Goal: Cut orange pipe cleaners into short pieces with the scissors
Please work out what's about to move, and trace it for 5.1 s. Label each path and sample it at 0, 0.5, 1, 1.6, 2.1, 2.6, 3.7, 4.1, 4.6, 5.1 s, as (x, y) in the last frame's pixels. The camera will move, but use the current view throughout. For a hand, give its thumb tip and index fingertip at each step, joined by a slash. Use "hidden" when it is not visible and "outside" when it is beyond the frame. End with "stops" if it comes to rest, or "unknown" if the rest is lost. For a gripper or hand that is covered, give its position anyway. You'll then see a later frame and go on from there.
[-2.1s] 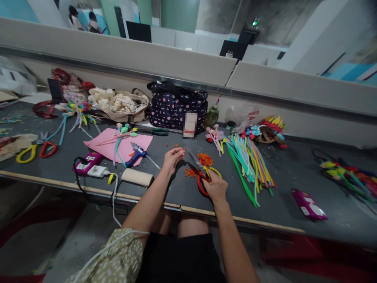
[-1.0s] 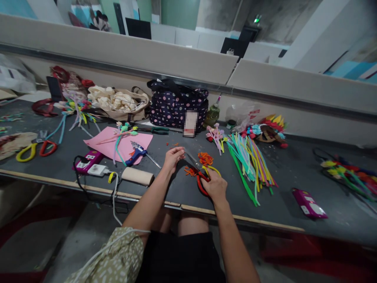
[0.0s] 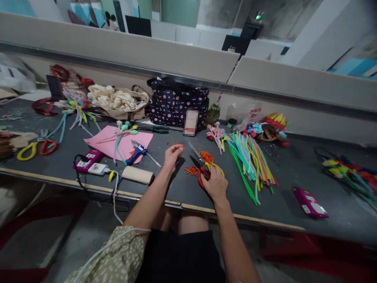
red and yellow handled scissors: (203, 169) (202, 168) (206, 167) (219, 168) (223, 168) (225, 167) (222, 167) (206, 168) (204, 165) (201, 170)
short orange pipe cleaner piece: (181, 147) (181, 147) (174, 145) (192, 157) hidden hidden hidden hidden hidden hidden
short orange pipe cleaner piece: hidden hidden hidden hidden hidden hidden (199, 155) (186, 151) stops
left hand: (183, 148)/(182, 147) (185, 151)/(184, 144) (174, 149)/(174, 146) (191, 160)/(193, 157) (192, 164)/(197, 160) unknown
right hand: (203, 173)/(210, 165) (202, 173)/(208, 165) (205, 172)/(215, 164) (215, 167)/(218, 166) (220, 167)/(221, 166) (223, 166)/(221, 165) (219, 166)/(218, 163) (204, 175)/(208, 165) (200, 176)/(209, 164) (199, 177)/(204, 166)

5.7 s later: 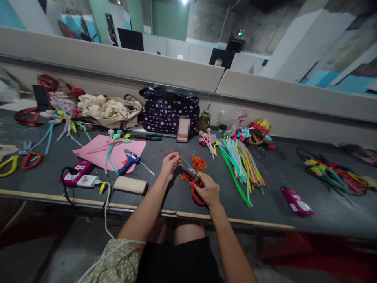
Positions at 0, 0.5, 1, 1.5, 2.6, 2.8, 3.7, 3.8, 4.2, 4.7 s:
short orange pipe cleaner piece: (178, 156) (178, 157) (178, 157) (178, 157) (177, 155) (180, 157) (166, 157) (165, 157) (168, 160) (170, 162)
left hand: (180, 156)/(179, 155) (181, 156)/(179, 155) (181, 156)/(179, 155) (180, 156)/(178, 156) (178, 156)/(179, 155) (181, 159)/(184, 157) (170, 157)/(167, 157) (170, 158)/(167, 157) (171, 159)/(170, 159) (174, 161)/(170, 160)
right hand: (193, 183)/(197, 172) (193, 183)/(198, 172) (193, 183)/(198, 173) (193, 182)/(196, 173) (193, 180)/(198, 169) (193, 179)/(197, 170) (196, 179)/(202, 173) (196, 179)/(202, 173) (190, 182)/(194, 179) (189, 183)/(195, 177)

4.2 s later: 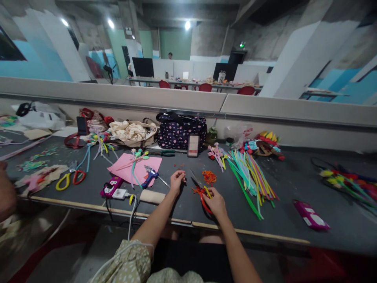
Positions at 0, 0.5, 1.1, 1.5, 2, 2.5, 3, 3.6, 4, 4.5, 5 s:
right hand: (203, 194)/(206, 191) (203, 195)/(207, 190) (200, 202)/(204, 193) stops

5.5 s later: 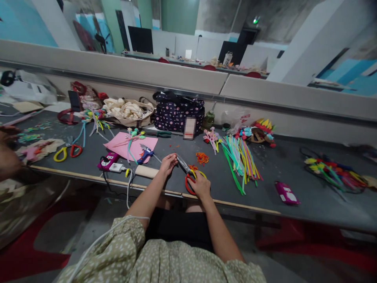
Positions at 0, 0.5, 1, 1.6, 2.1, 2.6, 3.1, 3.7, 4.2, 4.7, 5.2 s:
red and yellow handled scissors: (189, 171) (189, 171) (189, 171) (188, 171) (189, 170) (189, 171) (199, 168) (205, 170) (208, 169) stops
short orange pipe cleaner piece: (176, 157) (176, 156) (176, 157) (175, 157) (175, 157) (177, 157) (179, 157) (183, 162) hidden hidden hidden
right hand: (189, 178)/(194, 172) (189, 178)/(194, 172) (189, 178)/(193, 172) (189, 178)/(193, 172) (189, 176)/(195, 171) (189, 177)/(195, 172) (198, 175)/(203, 172) (204, 174)/(207, 171) (208, 173)/(210, 171) stops

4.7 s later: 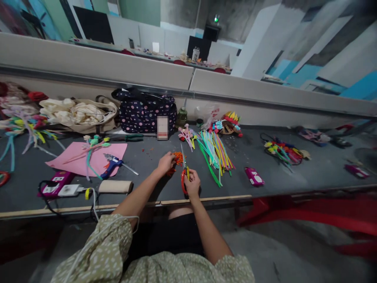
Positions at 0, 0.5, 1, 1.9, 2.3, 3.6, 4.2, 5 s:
red and yellow handled scissors: (186, 169) (186, 170) (178, 174) (172, 177) (172, 177) (172, 177) (174, 174) (171, 176)
short orange pipe cleaner piece: hidden (173, 157) (160, 159) (152, 160) stops
left hand: (175, 162)/(177, 161) (175, 159)/(173, 160) (161, 159)/(160, 158) (154, 161)/(153, 159) stops
right hand: (184, 175)/(187, 172) (185, 175)/(188, 172) (177, 180)/(181, 173) (173, 184)/(177, 176) (173, 185)/(177, 176) (172, 184)/(176, 175) (173, 181)/(180, 172) (172, 184)/(177, 174)

